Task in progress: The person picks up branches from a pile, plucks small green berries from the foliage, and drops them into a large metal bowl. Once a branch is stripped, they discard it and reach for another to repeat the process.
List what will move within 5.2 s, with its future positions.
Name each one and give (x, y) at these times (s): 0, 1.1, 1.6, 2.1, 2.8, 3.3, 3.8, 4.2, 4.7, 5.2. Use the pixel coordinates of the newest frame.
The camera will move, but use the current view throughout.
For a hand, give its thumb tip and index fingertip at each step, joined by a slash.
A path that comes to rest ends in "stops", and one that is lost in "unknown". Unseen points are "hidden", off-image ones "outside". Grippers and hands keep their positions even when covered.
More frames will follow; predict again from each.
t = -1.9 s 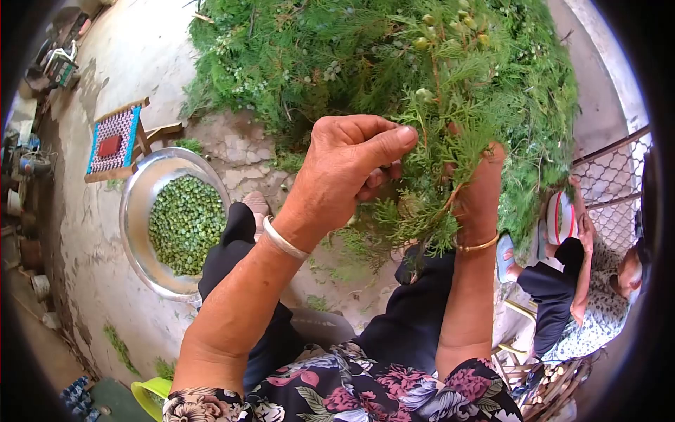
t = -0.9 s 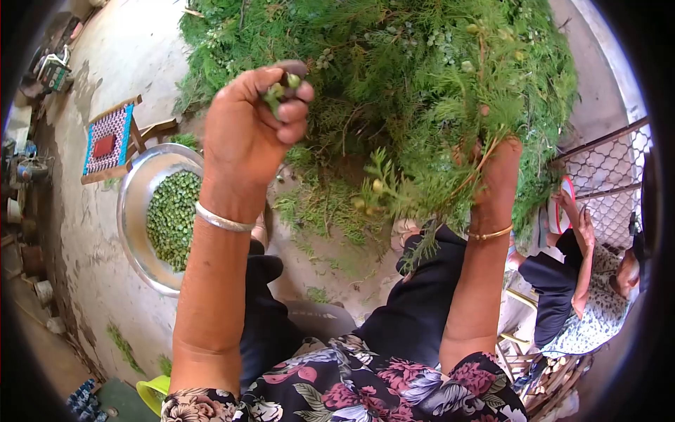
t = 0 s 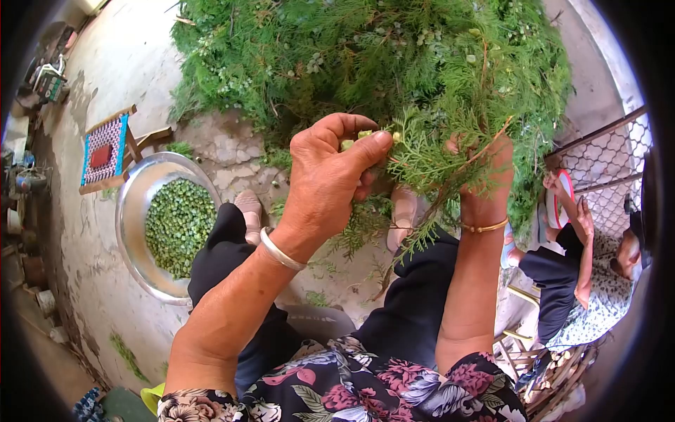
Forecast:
green cypress branch with berries: (454, 148) (415, 133) (477, 149) (474, 147) (404, 127) (425, 143) (385, 117) (396, 64) (378, 54) (386, 76)
handful of green berries: (356, 142) (274, 142) (205, 99) (333, 160) (269, 134) (107, 199) hidden hidden hidden hidden
left hand: (385, 133)/(378, 128) (262, 100)/(284, 111) (189, 80)/(209, 83) (352, 111)/(364, 123) (279, 82)/(285, 100) (96, 179)/(105, 175) (124, 219)/(109, 209) (284, 57)/(284, 32) (336, 107)/(333, 98) (336, 136)/(326, 127)
right hand: (484, 113)/(472, 106) (507, 122)/(503, 117) (529, 142)/(526, 132) (521, 136)/(513, 124) (497, 120)/(488, 113) (477, 119)/(468, 123) (412, 114)/(407, 110) (404, 99)/(399, 97) (395, 115)/(396, 100) (405, 114)/(404, 99)

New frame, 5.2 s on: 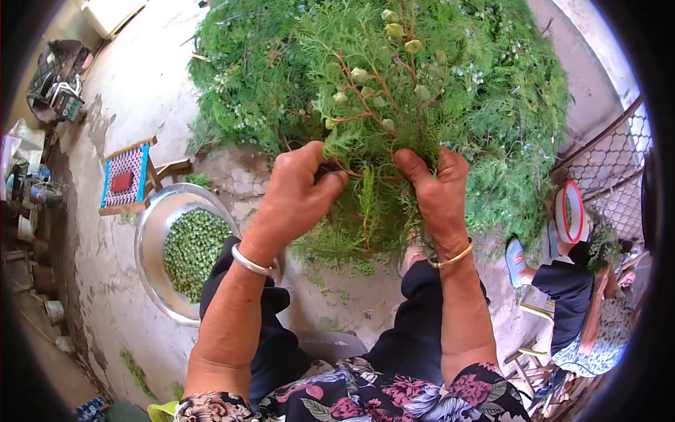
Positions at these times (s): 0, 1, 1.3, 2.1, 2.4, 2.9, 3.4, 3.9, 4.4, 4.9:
green cypress branch with berries: (380, 121) (370, 129) (358, 130) (350, 133) (363, 137) (356, 141) (382, 137) (369, 141) (363, 140) (360, 143)
handful of green berries: hidden (297, 169) (294, 176) (278, 163) hidden hidden hidden hidden hidden hidden
left hand: (340, 175)/(331, 168) (301, 126)/(312, 138) (310, 133)/(306, 144) (273, 114)/(286, 119) (280, 125)/(276, 121) (314, 141)/(305, 147) (269, 118)/(273, 131) (333, 154)/(320, 146) (315, 140)/(315, 145) (312, 133)/(311, 145)
right hand: (397, 154)/(397, 141) (395, 161)/(398, 149) (384, 163)/(389, 151) (393, 175)/(383, 155) (398, 167)/(400, 152) (401, 177)/(390, 154) (414, 168)/(407, 147) (403, 168)/(399, 150) (404, 172)/(394, 155) (403, 176)/(389, 154)

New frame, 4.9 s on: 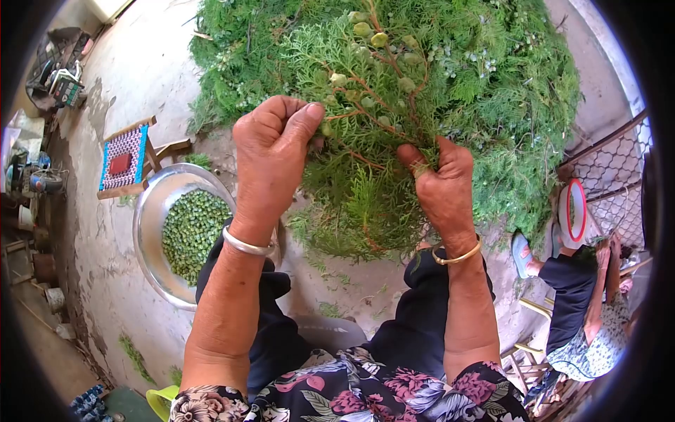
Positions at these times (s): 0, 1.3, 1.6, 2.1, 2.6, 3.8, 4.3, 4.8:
green cypress branch with berries: (371, 121) (388, 120) (371, 129) (354, 130) (359, 135) (371, 134) (371, 139) (371, 142)
handful of green berries: hidden (253, 111) hidden hidden hidden hidden (300, 122) (305, 124)
left hand: (321, 108)/(319, 120) (239, 85)/(255, 84) (337, 111)/(322, 98) (332, 139)/(318, 128) (339, 140)/(327, 142) (337, 129)/(333, 133) (340, 119)/(323, 97) (336, 125)/(332, 106)
right hand: (416, 160)/(403, 134) (427, 156)/(427, 141) (405, 166)/(396, 147) (385, 175)/(388, 168) (387, 171)/(387, 164) (418, 171)/(410, 149) (415, 175)/(405, 153) (409, 178)/(404, 161)

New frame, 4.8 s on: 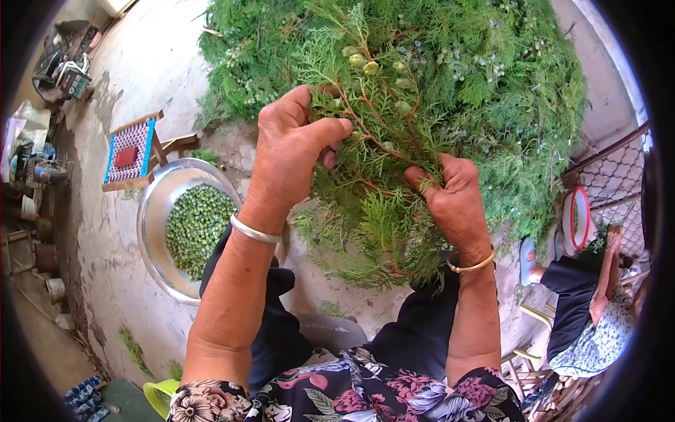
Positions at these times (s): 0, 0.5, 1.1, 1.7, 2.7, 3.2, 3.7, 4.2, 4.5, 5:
green cypress branch with berries: (380, 142) (369, 149) (365, 149) (359, 149) (403, 126) (381, 131) (376, 135) (418, 121) (391, 126) (363, 116)
handful of green berries: (314, 123) (319, 126) (316, 127) (310, 127) (233, 109) (315, 147) (333, 167) (182, 143) (154, 210) hidden
left hand: (345, 124)/(342, 105) (320, 103)/(321, 99) (322, 98)/(324, 103) (312, 98)/(315, 98) (217, 91)/(234, 83) (327, 108)/(333, 119) (359, 139)/(357, 148) (184, 120)/(188, 116) (149, 193)/(154, 193) (129, 181)/(135, 178)
right hand: (416, 180)/(412, 163) (400, 181)/(399, 160) (401, 183)/(405, 174) (388, 180)/(405, 177) (430, 153)/(435, 152) (421, 168)/(422, 154) (423, 173)/(417, 155) (441, 151)/(443, 137) (433, 141)/(434, 135) (408, 137)/(407, 128)

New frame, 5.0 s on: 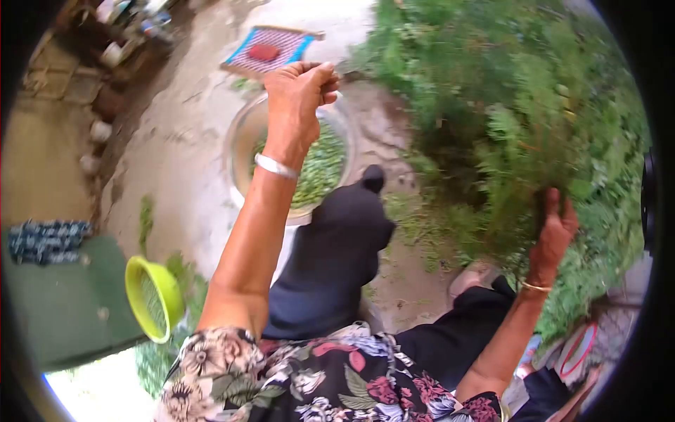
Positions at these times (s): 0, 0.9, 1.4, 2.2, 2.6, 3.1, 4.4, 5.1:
green cypress branch with berries: (527, 153) (560, 166) (551, 168) (551, 164) (551, 174) (545, 165) (544, 175) (533, 181)
handful of green berries: hidden hidden hidden hidden (520, 141) hidden (531, 174) hidden
left hand: (329, 65)/(330, 68) (544, 187)/(542, 173) (543, 183)/(538, 175) (544, 190)/(539, 183) (522, 130)/(528, 137) (545, 185)/(544, 182) (545, 159)/(542, 158) (550, 176)/(541, 173)
right hand: (549, 188)/(547, 181) (566, 195)/(564, 186) (554, 192)/(552, 182) (551, 195)/(549, 188) (557, 194)/(553, 192) (543, 193)/(540, 189) (554, 190)/(556, 186) (542, 194)/(539, 191)

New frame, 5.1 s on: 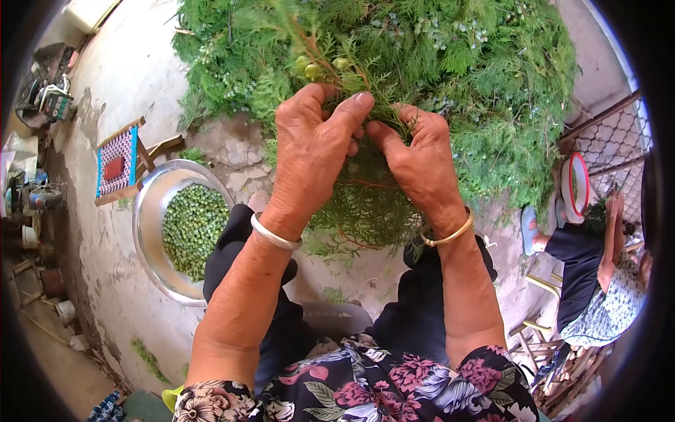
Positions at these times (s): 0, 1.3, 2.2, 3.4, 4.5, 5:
green cypress branch with berries: (353, 121) (378, 107) (380, 110) (383, 101) (348, 76) (339, 81)
handful of green berries: hidden (352, 160) (361, 170) (324, 147) (343, 139) (344, 139)
left hand: (363, 100)/(354, 105) (373, 134)/(367, 142) (371, 139)/(378, 145) (337, 99)/(352, 102) (348, 95)/(349, 96) (356, 109)/(352, 121)
right hand: (376, 126)/(372, 124) (410, 98)/(406, 103) (422, 100)/(426, 104) (418, 113)/(412, 104) (371, 124)/(370, 120) (363, 135)/(366, 133)

